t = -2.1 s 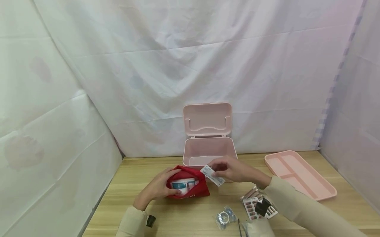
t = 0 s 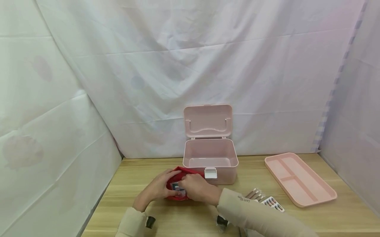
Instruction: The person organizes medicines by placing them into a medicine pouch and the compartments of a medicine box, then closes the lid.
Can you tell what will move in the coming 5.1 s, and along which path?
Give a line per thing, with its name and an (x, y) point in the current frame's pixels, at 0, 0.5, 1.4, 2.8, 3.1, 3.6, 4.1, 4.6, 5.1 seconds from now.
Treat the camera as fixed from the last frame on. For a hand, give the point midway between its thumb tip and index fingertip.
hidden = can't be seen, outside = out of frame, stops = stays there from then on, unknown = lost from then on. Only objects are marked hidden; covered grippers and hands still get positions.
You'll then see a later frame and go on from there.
left hand: (181, 183) (177, 185) (168, 185) (162, 185) (162, 185) (167, 186) (166, 188) (166, 190) (169, 184)
right hand: (183, 191) (184, 194) (166, 211) (163, 193) (164, 192) (165, 194) (169, 193) (174, 193) (174, 192)

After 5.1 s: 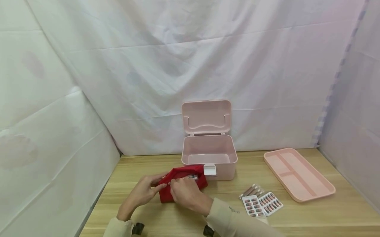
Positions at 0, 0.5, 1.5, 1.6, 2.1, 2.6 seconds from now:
red first-aid pouch: (183, 182) (180, 182) (172, 188) (172, 188) (172, 190) (174, 184)
left hand: (168, 181) (164, 186) (156, 185) (156, 185) (154, 184) (156, 175)
right hand: (173, 189) (176, 190) (192, 185) (194, 184) (201, 183) (203, 182)

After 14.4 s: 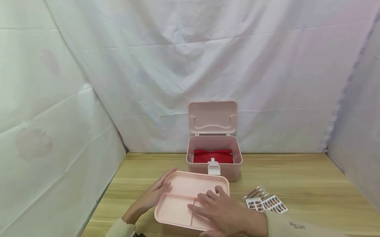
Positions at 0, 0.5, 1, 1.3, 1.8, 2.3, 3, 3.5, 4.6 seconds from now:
pink compartment tray: hidden (183, 203) (181, 201) (183, 201) (188, 201) (192, 200) stops
tape roll in clear wrapper: hidden (227, 215) (227, 215) (227, 215) (227, 215) (231, 217) (231, 213) (232, 209) (206, 193)

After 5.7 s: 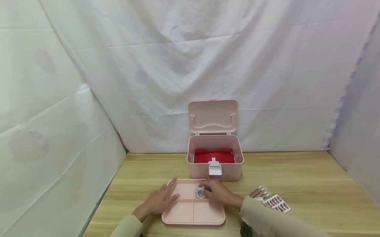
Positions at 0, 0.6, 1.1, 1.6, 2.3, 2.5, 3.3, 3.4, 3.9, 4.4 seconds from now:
packet of cotton swabs: (258, 193) (258, 193) (258, 193) (258, 193) (257, 192) (257, 192) (255, 193) (256, 193) (255, 188) (247, 180)
right hand: (200, 192) (202, 191) (216, 187) (241, 184) (257, 189) (258, 191) (259, 194) (259, 193) (258, 187) (249, 177)

